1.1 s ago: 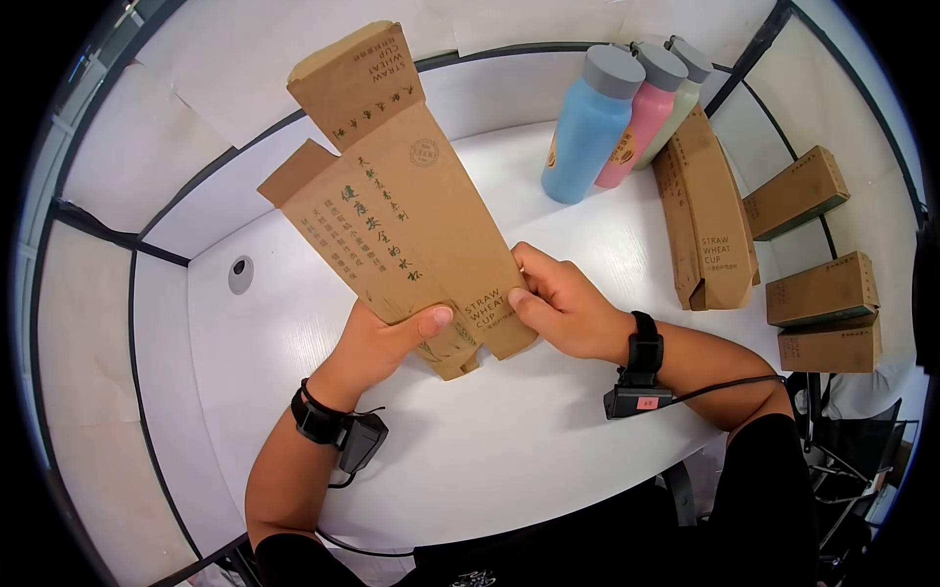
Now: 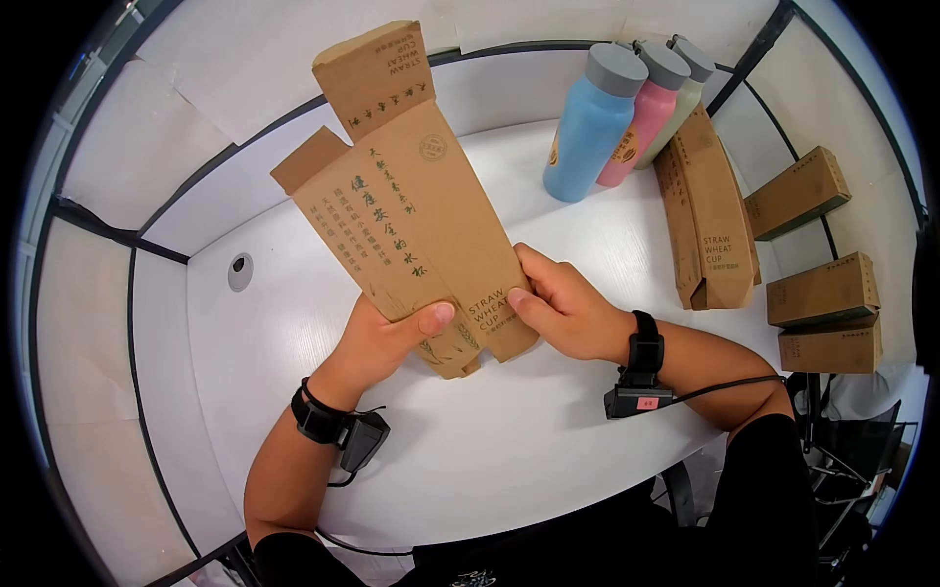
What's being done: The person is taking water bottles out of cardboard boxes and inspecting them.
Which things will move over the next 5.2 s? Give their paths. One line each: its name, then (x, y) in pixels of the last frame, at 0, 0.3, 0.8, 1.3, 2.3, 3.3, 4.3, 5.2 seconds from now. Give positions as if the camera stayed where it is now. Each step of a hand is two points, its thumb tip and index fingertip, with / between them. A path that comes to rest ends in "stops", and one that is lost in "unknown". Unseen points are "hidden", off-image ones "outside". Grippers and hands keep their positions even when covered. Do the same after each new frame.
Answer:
right hand: (507, 291)/(505, 288) (509, 290)/(503, 287) (509, 290)/(505, 287) (508, 289)/(504, 288) (503, 292)/(490, 278) (525, 268)/(497, 266) (521, 252)/(513, 257) (528, 246)/(496, 252)

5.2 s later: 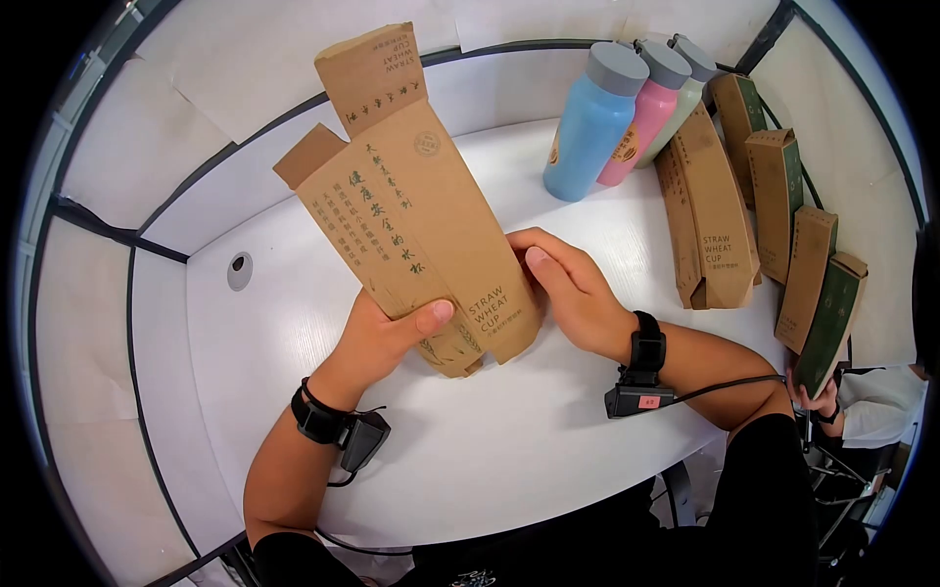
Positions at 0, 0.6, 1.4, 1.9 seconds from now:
left hand: (448, 298)/(452, 259) (446, 296)/(446, 256) (419, 272)/(431, 247) (421, 274)/(432, 246)
right hand: (528, 244)/(495, 251) (516, 277)/(487, 264) (824, 289)/(882, 285) (822, 274)/(868, 257)

